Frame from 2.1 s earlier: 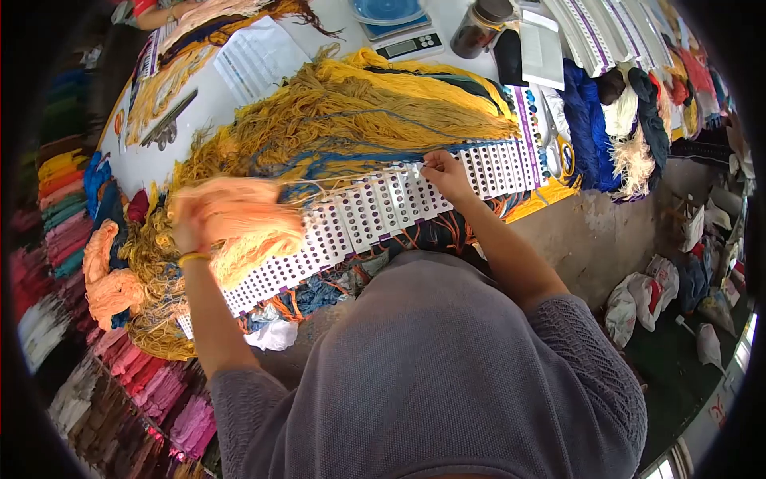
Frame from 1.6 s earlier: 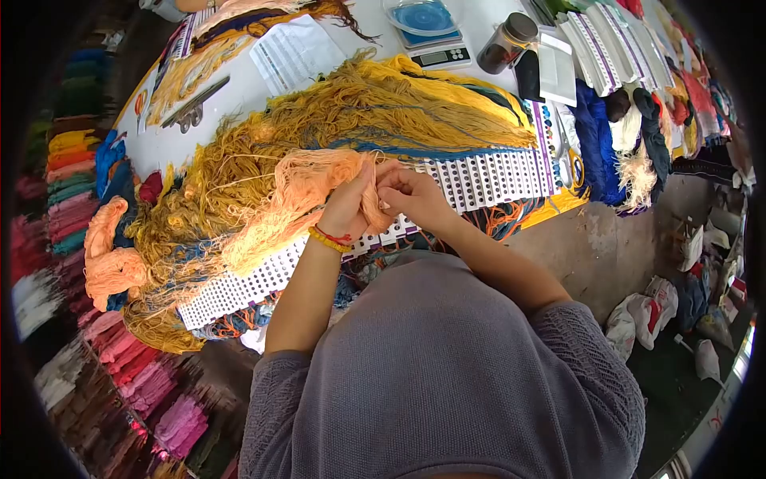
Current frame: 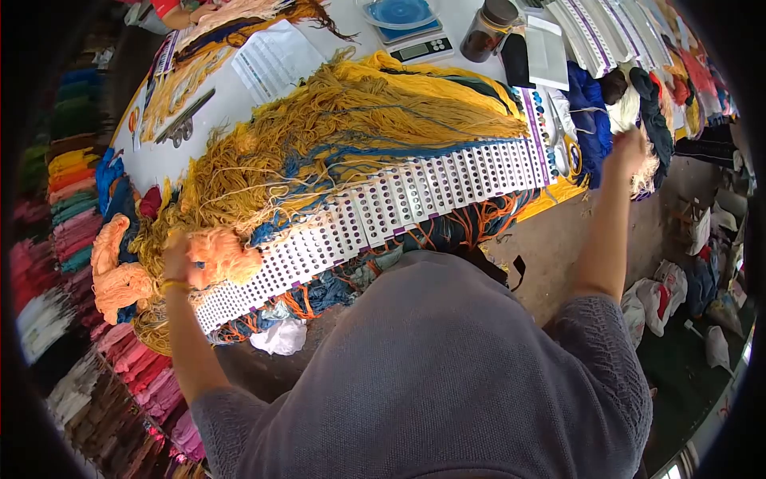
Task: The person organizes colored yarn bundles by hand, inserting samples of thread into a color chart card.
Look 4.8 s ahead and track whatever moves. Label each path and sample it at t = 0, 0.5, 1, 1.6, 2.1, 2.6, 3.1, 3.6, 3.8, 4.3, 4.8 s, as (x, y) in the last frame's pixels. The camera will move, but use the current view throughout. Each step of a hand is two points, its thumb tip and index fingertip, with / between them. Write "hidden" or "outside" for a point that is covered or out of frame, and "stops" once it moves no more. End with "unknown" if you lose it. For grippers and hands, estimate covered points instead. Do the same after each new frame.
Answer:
long peach yarn bundle: (221, 255) (311, 203) (319, 199) (326, 192) (265, 215) (298, 214) (291, 227) (246, 230) (270, 191) (336, 194) (338, 187)
left hand: (184, 234)/(191, 239) (428, 163)/(430, 167) (437, 166)/(439, 166) (438, 160)/(445, 158) (208, 186)/(215, 182) (369, 173)/(402, 175) (360, 190)/(389, 189) (184, 219)/(192, 213) (328, 160)/(343, 158) (449, 162)/(452, 163) (445, 152)/(452, 149)
right hand: (616, 126)/(614, 128) (450, 160)/(452, 160) (448, 161)/(450, 160) (453, 161)/(455, 162) (450, 160)/(450, 159) (389, 195)/(388, 200) (380, 207)/(378, 210) (640, 144)/(637, 147) (535, 132)/(534, 126) (460, 159)/(460, 158) (460, 165)/(462, 164)

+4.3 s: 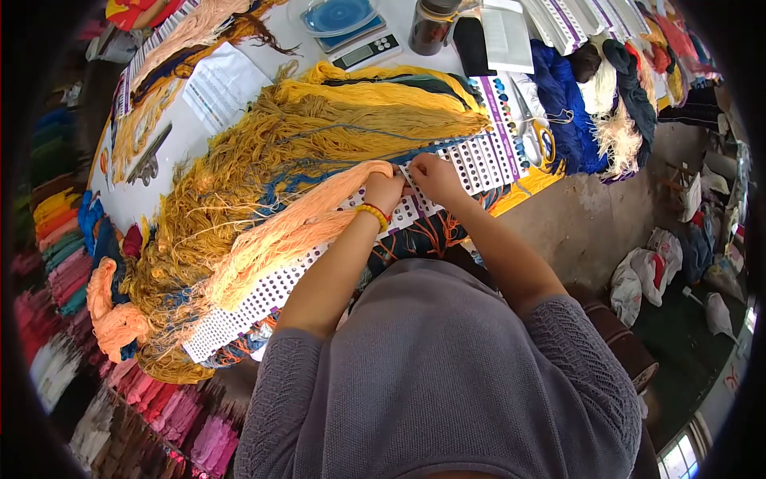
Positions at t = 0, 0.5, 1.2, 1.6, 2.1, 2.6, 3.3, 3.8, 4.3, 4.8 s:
long peach yarn bundle: (291, 225) (286, 226) (211, 239) (265, 257) (244, 243) (285, 223) (294, 220) (307, 217) (261, 231) (251, 271)
left hand: (403, 174)/(407, 174) (391, 170)/(400, 165) (245, 218)/(259, 204) (334, 196)/(360, 190) (182, 243)/(192, 239) (404, 169)/(409, 173) (405, 160)/(411, 157) (292, 178)/(301, 170) (340, 195)/(367, 186) (286, 220)/(306, 221)
right hand: (413, 169)/(414, 167) (415, 175)/(418, 174) (377, 189)/(377, 186) (357, 210)/(356, 216) (543, 124)/(544, 133) (429, 163)/(430, 161) (428, 166)/(430, 160) (426, 168)/(426, 161) (353, 211)/(356, 215) (371, 204)/(361, 207)

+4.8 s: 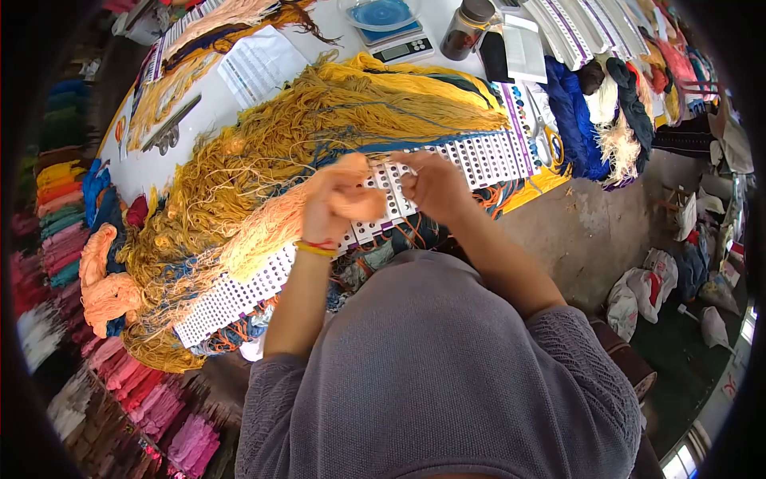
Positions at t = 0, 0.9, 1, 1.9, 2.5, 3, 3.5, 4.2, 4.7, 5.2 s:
long peach yarn bundle: (284, 218) (338, 189) (340, 188) (341, 185) (355, 171) (371, 181) (282, 190) (366, 168) (368, 169) (310, 188)
left hand: (330, 170)/(349, 174) (449, 152)/(450, 155) (450, 152)/(451, 152) (427, 144)/(426, 146) (462, 137)/(468, 141) (451, 138)/(458, 138) (313, 161)/(324, 152) (463, 147)/(465, 149) (467, 150)/(466, 155) (300, 177)/(298, 177)
right hand: (420, 157)/(411, 159) (461, 149)/(462, 148) (461, 146)/(462, 146) (460, 154)/(460, 151) (459, 155)/(457, 159) (481, 141)/(476, 145) (571, 103)/(571, 102) (470, 145)/(472, 142) (475, 145)/(475, 147) (469, 148)/(468, 148)

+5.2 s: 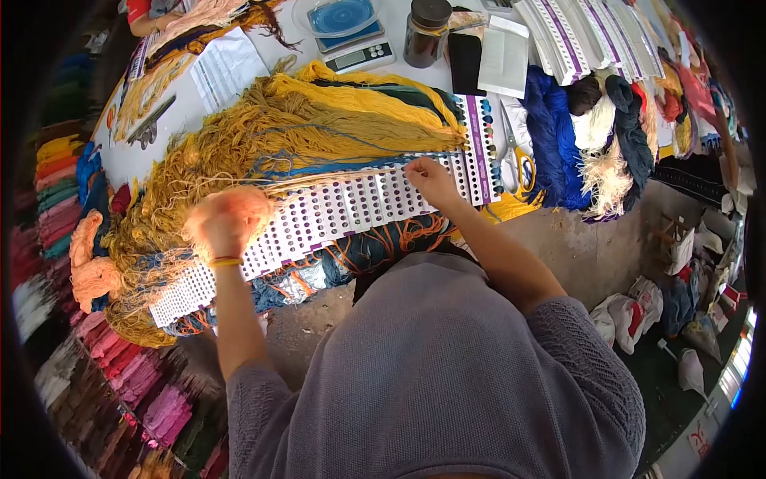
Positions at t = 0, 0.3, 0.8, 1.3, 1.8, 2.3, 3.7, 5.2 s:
long peach yarn bundle: (239, 212) (289, 202) (289, 204) (292, 202) (243, 211) (299, 186) (251, 201) (243, 205)
left hand: (230, 203)/(230, 200) (383, 165)/(406, 167) (380, 172)/(399, 169) (368, 171)/(383, 181) (195, 205)/(204, 203) (406, 165)/(408, 171) (205, 189)/(211, 179) (295, 173)/(308, 168)
right hand: (405, 174)/(406, 173) (394, 180)/(393, 187) (391, 188)/(391, 192) (398, 183)/(397, 184) (615, 141)/(612, 147) (425, 164)/(427, 163) (420, 166)/(422, 157) (535, 131)/(531, 129)

